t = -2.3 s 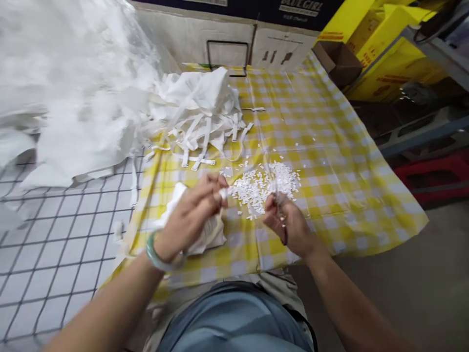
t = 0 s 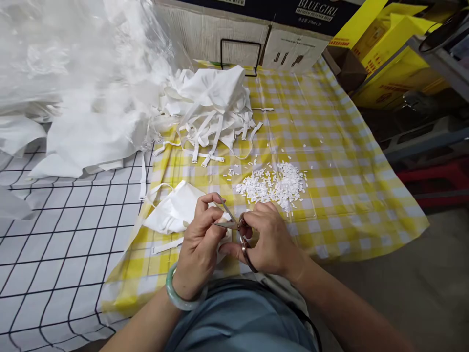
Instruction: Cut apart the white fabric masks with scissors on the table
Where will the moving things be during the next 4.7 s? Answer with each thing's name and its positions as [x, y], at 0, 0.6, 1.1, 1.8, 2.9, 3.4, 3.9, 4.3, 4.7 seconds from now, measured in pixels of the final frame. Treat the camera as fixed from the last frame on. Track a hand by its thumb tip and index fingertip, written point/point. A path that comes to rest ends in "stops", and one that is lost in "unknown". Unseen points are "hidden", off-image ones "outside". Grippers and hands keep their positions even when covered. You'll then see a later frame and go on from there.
metal scissors with reddish handles: [238, 227] [245, 225] [267, 227] [208, 231] [216, 244] [220, 240] [197, 235] outside [179, 102]
white fabric mask: [180, 212] [180, 212] [189, 213] [191, 224] [192, 213] [192, 212] [193, 222] [190, 18] [208, 88]
left hand: [222, 218]/[228, 235] [233, 216]/[240, 229] [260, 211]/[263, 227] [157, 236]/[170, 246] [196, 246]/[207, 262] [200, 243]/[210, 256] [178, 246]/[180, 217] [154, 38]/outside [94, 143]/[78, 136]
right hand: [221, 246]/[248, 239] [230, 238]/[256, 242] [254, 228]/[277, 243] [178, 264]/[204, 237] [202, 264]/[234, 254] [207, 253]/[239, 251] [198, 240]/[193, 226] [190, 6]/outside [169, 120]/[185, 105]

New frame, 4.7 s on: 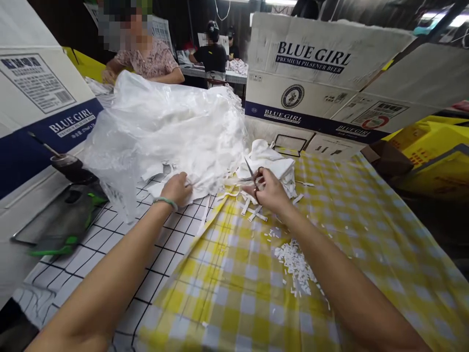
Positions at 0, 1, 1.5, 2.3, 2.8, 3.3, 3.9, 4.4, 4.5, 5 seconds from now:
metal scissors with reddish handles: [254, 179] [214, 220] [267, 227] outside [300, 273] [247, 255] [258, 262] [287, 297] stops
white fabric mask: hidden [192, 226] [172, 204] [216, 282] [240, 287] [230, 295] [243, 317] [243, 279] stops
bunch of white fabric masks: [187, 181] [148, 245] [160, 232] stops
left hand: [191, 188]/[187, 183] [193, 247]/[190, 233] unknown
right hand: [246, 189]/[256, 181] [215, 229]/[215, 220] [234, 242]/[250, 233] outside [281, 281]/[293, 274] [233, 253]/[237, 251] [238, 276]/[244, 276] [268, 317]/[296, 321] [269, 315]/[297, 322] [272, 313]/[298, 323]

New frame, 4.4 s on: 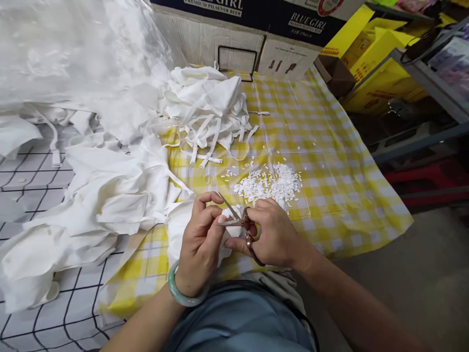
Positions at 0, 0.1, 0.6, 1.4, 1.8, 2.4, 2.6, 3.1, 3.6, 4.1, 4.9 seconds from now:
metal scissors with reddish handles: [242, 222] [242, 222] [243, 223] [268, 212] [262, 201] [193, 168] [166, 162] [175, 174] [239, 218] [241, 221] [255, 214]
white fabric mask: [183, 227] [182, 226] [182, 226] [199, 225] [209, 235] [200, 238] [199, 233] [198, 247] [222, 235] [227, 229] [216, 230]
left hand: [223, 213]/[229, 228] [224, 214]/[230, 229] [226, 218]/[235, 226] [260, 204]/[264, 215] [191, 194]/[203, 190] [136, 229]/[143, 246] [131, 245]/[147, 261] [182, 210]/[192, 228] [219, 206]/[229, 216] [226, 209]/[232, 224] [246, 202]/[250, 216]
right hand: [224, 244]/[251, 236] [225, 243]/[252, 236] [229, 240]/[253, 237] [257, 217]/[278, 229] [258, 213]/[268, 210] [171, 207]/[183, 188] [152, 208]/[160, 190] [170, 221]/[177, 205] [229, 240]/[249, 226] [231, 239]/[255, 233] [248, 220]/[269, 230]

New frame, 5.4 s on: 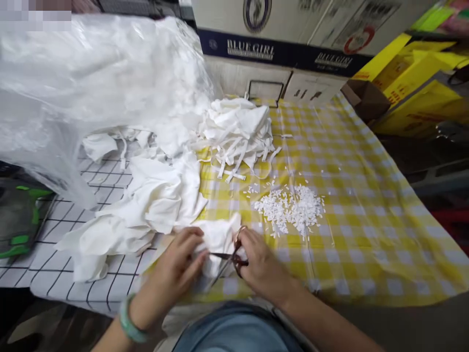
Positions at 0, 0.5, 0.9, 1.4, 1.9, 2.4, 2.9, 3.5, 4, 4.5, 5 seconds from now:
metal scissors with reddish handles: [232, 257] [267, 64] [186, 179] [246, 272] [235, 241] [219, 220] [263, 237] [269, 238] [271, 238] [296, 220] [230, 219]
white fabric mask: [216, 240] [250, 114] [237, 122] stops
white fabric mask: [172, 186] [172, 186] [179, 196] [197, 236] [213, 235] [200, 229] [209, 223] [217, 221] [218, 220] [223, 222] [232, 245]
left hand: [199, 250]/[202, 248] [223, 152]/[224, 139] [176, 214]/[173, 205] [161, 224]/[169, 219] [182, 234]/[188, 234] [176, 256]/[185, 269] [242, 223]/[246, 239] [260, 223]/[262, 240] [264, 224]/[268, 237] [272, 230]/[273, 237] [208, 221]/[211, 220]
right hand: [242, 262]/[237, 253] [259, 89]/[271, 69] [198, 186]/[191, 183] [240, 285]/[241, 276] [219, 239]/[229, 229] [204, 228]/[215, 218] [244, 252]/[259, 240] [254, 250]/[277, 251] [258, 245]/[280, 253] [280, 227]/[296, 237] [226, 227]/[226, 216]

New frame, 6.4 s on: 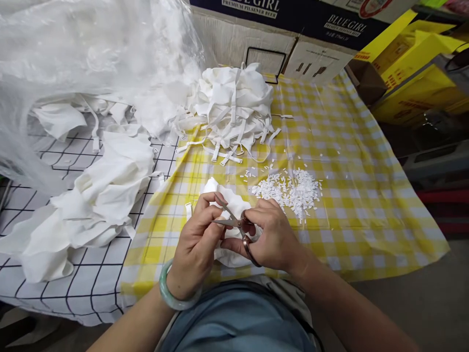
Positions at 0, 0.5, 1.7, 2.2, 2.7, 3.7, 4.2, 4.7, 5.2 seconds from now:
metal scissors with reddish handles: [239, 224] [246, 224] outside [143, 171] [170, 106] [268, 254] [227, 251] [239, 200] [233, 192]
white fabric mask: [229, 213] [230, 215] [240, 74] [233, 92] stops
white fabric mask: hidden hidden hidden [109, 156] hidden [199, 221] [187, 229] [194, 216] [198, 213]
white fabric mask: hidden hidden hidden hidden [141, 167] [180, 159] [166, 163] stops
left hand: [224, 218]/[230, 233] [232, 215]/[238, 231] [186, 45]/[190, 24] [119, 177]/[130, 180] unknown
right hand: [221, 243]/[250, 237] [229, 238]/[258, 240] [264, 38]/[281, 6] [152, 179]/[149, 169] [120, 144]/[160, 129] [257, 268]/[260, 261] [198, 270]/[213, 246] [219, 208]/[233, 197] [210, 207]/[227, 193]

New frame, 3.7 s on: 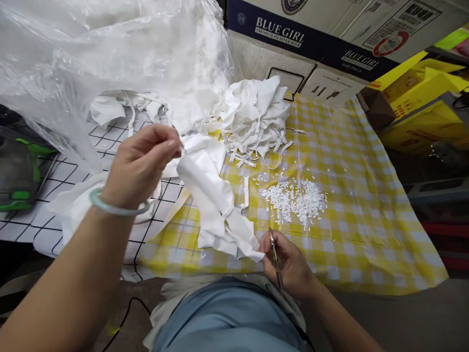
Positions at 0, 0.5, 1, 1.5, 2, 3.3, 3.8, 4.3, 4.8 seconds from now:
metal scissors with reddish handles: [274, 251] [240, 241] [256, 197] [253, 189] [273, 217] [285, 221] [306, 216] [273, 219] [278, 220]
white fabric mask: [220, 210] [209, 216] [216, 206] [223, 202] [240, 213] [250, 207] [250, 216] [241, 208] [243, 205]
white fabric mask: [202, 156] [189, 159] stops
left hand: [180, 145]/[184, 152] [211, 226]/[206, 233] [112, 291]/[131, 267] [216, 225]/[224, 233] [254, 204]/[263, 216] [287, 209]/[292, 222] [270, 203]/[273, 219] [266, 212]/[273, 225] [274, 211]/[277, 228]
right hand: [263, 264]/[267, 257] [213, 254]/[228, 234] [238, 201]/[252, 194] [231, 199]/[247, 189] [255, 232]/[271, 223] [278, 223]/[296, 238] [282, 211]/[289, 213] [262, 231]/[284, 232] [264, 227]/[290, 236]

